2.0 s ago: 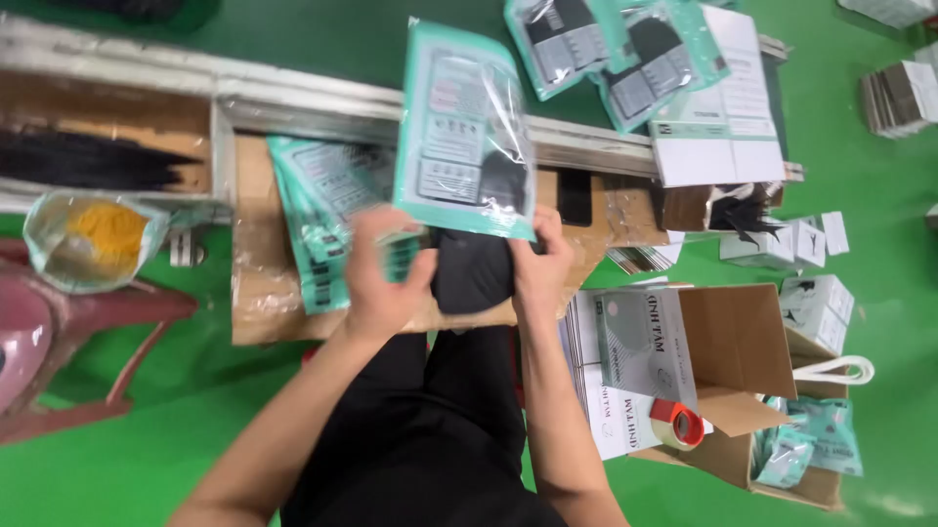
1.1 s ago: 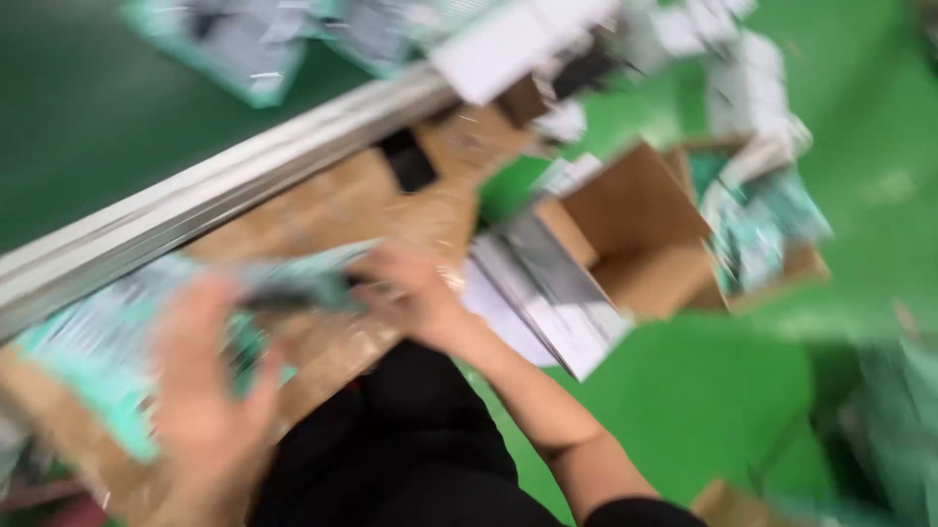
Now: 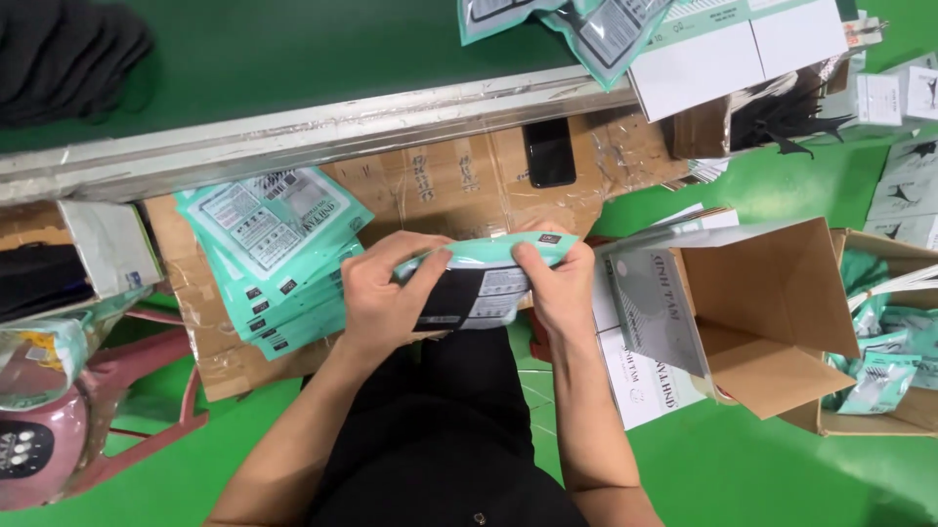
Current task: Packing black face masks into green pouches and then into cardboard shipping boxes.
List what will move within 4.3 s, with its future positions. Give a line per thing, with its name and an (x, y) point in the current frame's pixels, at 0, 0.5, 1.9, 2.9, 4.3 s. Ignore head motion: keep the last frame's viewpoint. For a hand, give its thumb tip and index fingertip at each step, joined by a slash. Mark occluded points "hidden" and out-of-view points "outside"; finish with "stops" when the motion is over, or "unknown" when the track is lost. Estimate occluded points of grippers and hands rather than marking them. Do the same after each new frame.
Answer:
green mask pouch: (481, 281) (488, 278) (475, 214) stops
stack of black face masks: (457, 297) (471, 307) (465, 217) stops
green mask pouch: (271, 220) (271, 220) (271, 220) (223, 246) (294, 202)
stack of black face masks: hidden hidden (427, 283) (345, 250) (395, 250)
left hand: (446, 255)/(447, 243) (471, 270)/(470, 250) (424, 302)/(379, 231) (310, 239)/(303, 212) (367, 270)/(347, 257)
right hand: (519, 244)/(519, 246) (517, 259)/(517, 254) (433, 307)/(456, 224) (359, 226)/(357, 214) (428, 281)/(413, 272)

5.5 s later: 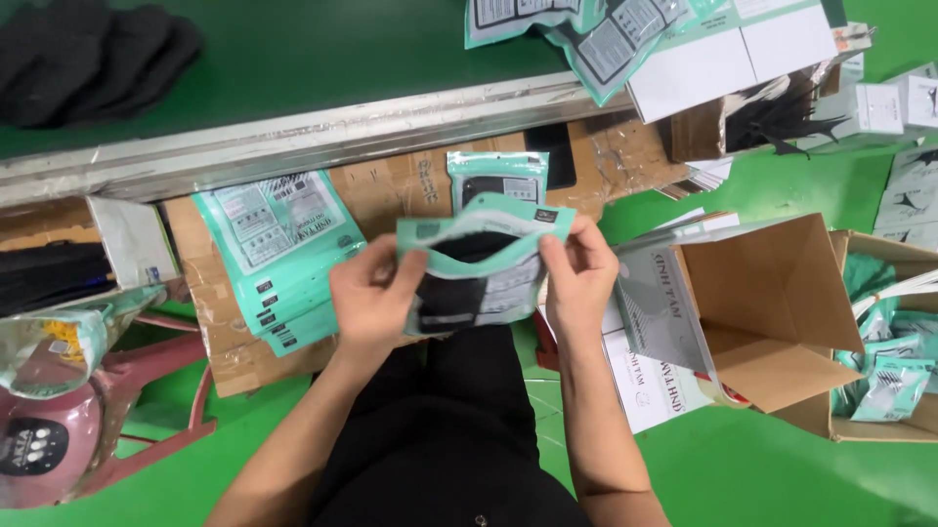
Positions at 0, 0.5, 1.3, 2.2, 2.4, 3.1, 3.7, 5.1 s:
green mask pouch: (498, 179) (498, 179) (498, 179) (459, 136) (451, 142) (530, 136) (690, 281) hidden
green mask pouch: (481, 271) (487, 297) (505, 260) (484, 198) (462, 218) (493, 213) (689, 298) hidden
stack of black face masks: (466, 285) (472, 308) (488, 272) (471, 191) (442, 206) (473, 223) (693, 303) hidden
green pouch filled with masks: hidden hidden hidden hidden outside (581, 110) (688, 259) hidden
green pouch filled with masks: (516, 18) (516, 18) (516, 18) (516, 18) (516, 18) (516, 18) (516, 18) outside
green pouch filled with masks: (623, 40) (623, 40) (623, 40) (623, 40) (623, 40) (623, 40) (623, 40) outside
left hand: (412, 246)/(419, 243) (451, 263)/(450, 264) (489, 225)/(490, 219) (481, 201)/(433, 160) (459, 205)/(445, 179) (498, 237)/(497, 191) (633, 351)/(659, 307) outside
right hand: (544, 238)/(550, 230) (529, 252)/(525, 250) (538, 232)/(532, 228) unknown

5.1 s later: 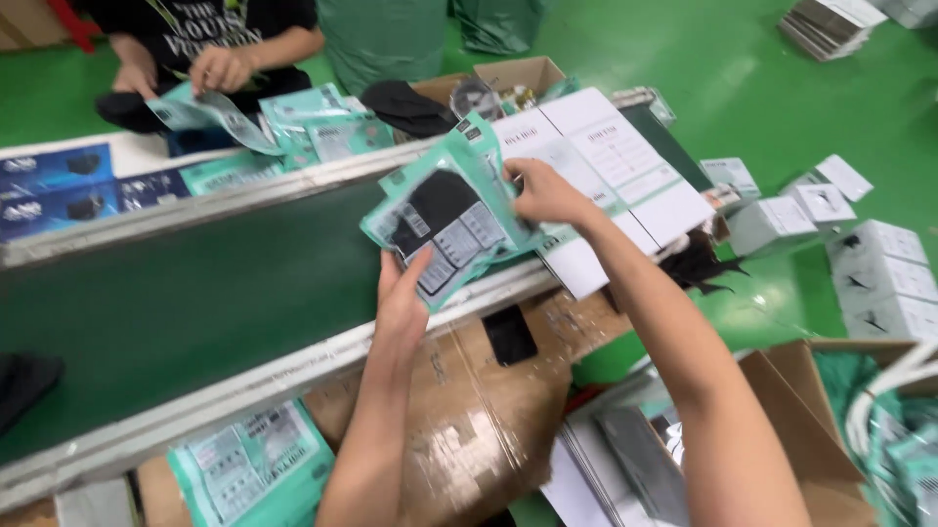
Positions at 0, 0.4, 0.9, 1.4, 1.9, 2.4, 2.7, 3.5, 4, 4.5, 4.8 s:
green pouch filled with masks: (444, 220) (702, 331) (716, 448) (705, 420) (681, 472) stops
green pouch filled with masks: (491, 183) (691, 277) (713, 424) hidden hidden hidden hidden hidden hidden hidden hidden
stack of black face masks: hidden hidden hidden (77, 336) (396, 398) (425, 402) (447, 429) (468, 427) (470, 433) (442, 437) (452, 427)
left hand: (423, 252)/(409, 225) (670, 388)/(639, 305) outside/(631, 478) (200, 348)/(85, 289) (364, 389)/(388, 367) (157, 337)/(137, 336) (390, 462)/(373, 421) (422, 455)/(408, 410) (427, 476)/(396, 406) (439, 470)/(399, 408) (433, 454)/(397, 398)
right hand: (508, 208)/(512, 189) (726, 374)/(727, 314) (727, 451)/(729, 435) (692, 433)/(678, 390) (437, 410)/(432, 345) (444, 424)/(452, 407) (446, 443)/(460, 392) (487, 426)/(498, 394) (465, 450)/(477, 393) (437, 473)/(478, 379) (461, 440)/(464, 399)

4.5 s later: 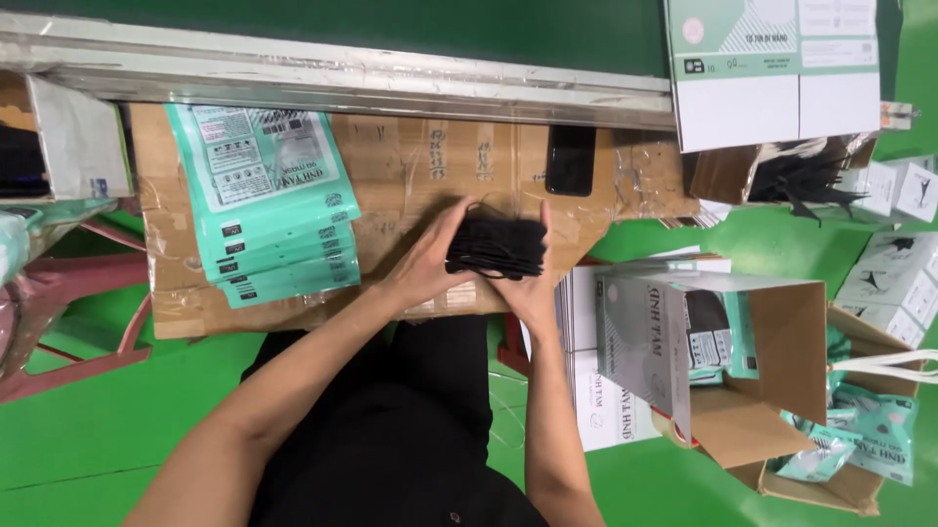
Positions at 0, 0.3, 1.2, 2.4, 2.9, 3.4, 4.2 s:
stack of black face masks: (495, 246) (505, 243) (376, 257) (460, 232) (418, 299) (432, 318) (457, 244)
green mask pouch: (261, 168) (261, 168) (303, 186) (462, 219) (447, 264) (461, 297) (472, 224)
left hand: (478, 274)/(472, 199) (481, 257)/(471, 191) (321, 218)/(319, 210) (454, 326)/(462, 300) (355, 293)/(346, 276) (408, 286)/(393, 264) (446, 283)/(435, 223)
right hand: (479, 273)/(551, 211) (503, 261)/(521, 226) (390, 238)/(398, 229) (506, 262)/(527, 240) (537, 196)/(530, 172) (534, 267)/(538, 257) (559, 142)/(570, 119)

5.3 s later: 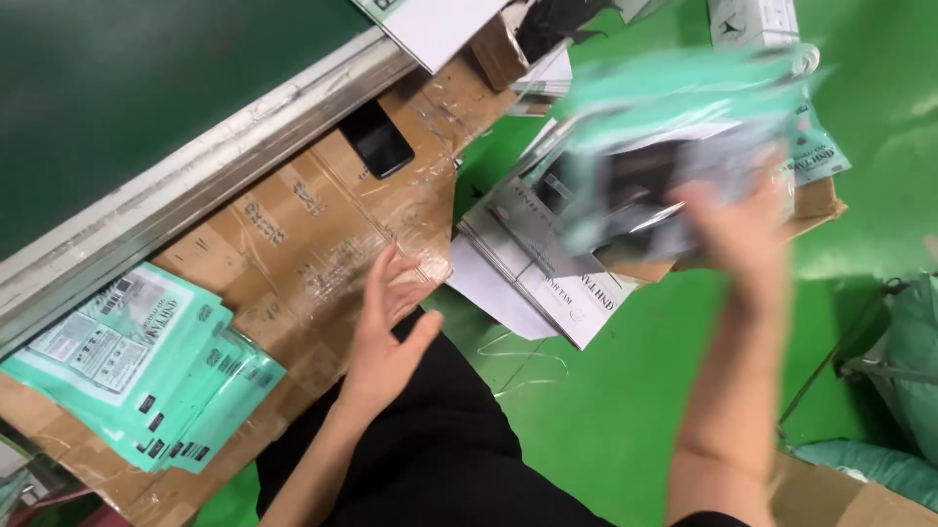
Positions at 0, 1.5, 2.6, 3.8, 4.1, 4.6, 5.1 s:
green mask pouch: (674, 176) hidden hidden (639, 243) stops
stack of black face masks: hidden outside outside (336, 255) (363, 271) (357, 260) (269, 323)
green mask pouch: (114, 344) (114, 344) (114, 344) (114, 344) (114, 344) (114, 344) (141, 354)
right hand: (655, 197)/(691, 138) outside outside (369, 301)/(365, 200) (382, 293)/(379, 209) (393, 238)/(388, 216) (271, 294)/(269, 274)

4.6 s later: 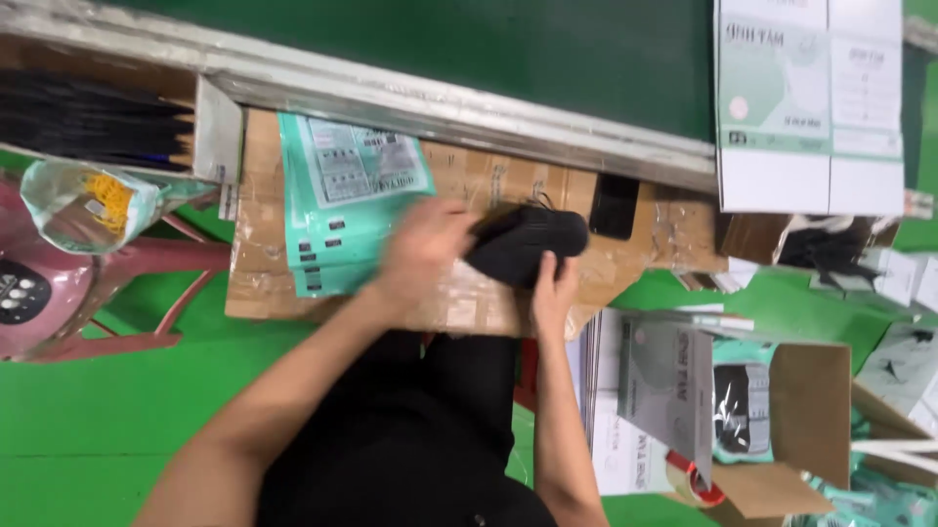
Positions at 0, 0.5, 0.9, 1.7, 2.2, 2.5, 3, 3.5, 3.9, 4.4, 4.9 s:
stack of black face masks: (528, 243) (439, 235) (478, 259) (497, 173) (512, 288) (506, 314) (537, 328) hidden hidden hidden hidden
green mask pouch: (356, 176) (360, 186) (448, 176) (476, 171) (524, 279) (517, 305) (553, 311) (656, 347) (736, 376) (736, 376) hidden
green pouch filled with masks: hidden hidden hidden hidden hidden hidden hidden (812, 30) (812, 30) (893, 100) (835, 412)
left hand: (471, 243)/(472, 209) (404, 204)/(401, 204) (457, 255)/(450, 245) (513, 301)/(518, 300) (494, 247)/(499, 234) (472, 258)/(470, 263) (540, 286)/(540, 273) (333, 6)/outside (485, 184)/(501, 159) (652, 388)/(708, 380) (680, 439)/(697, 433)
right hand: (549, 251)/(555, 233) (456, 217)/(462, 204) (493, 246)/(508, 232) (522, 255)/(513, 246) (579, 271)/(591, 258) (586, 271)/(582, 263) (557, 301)/(566, 279) unknown

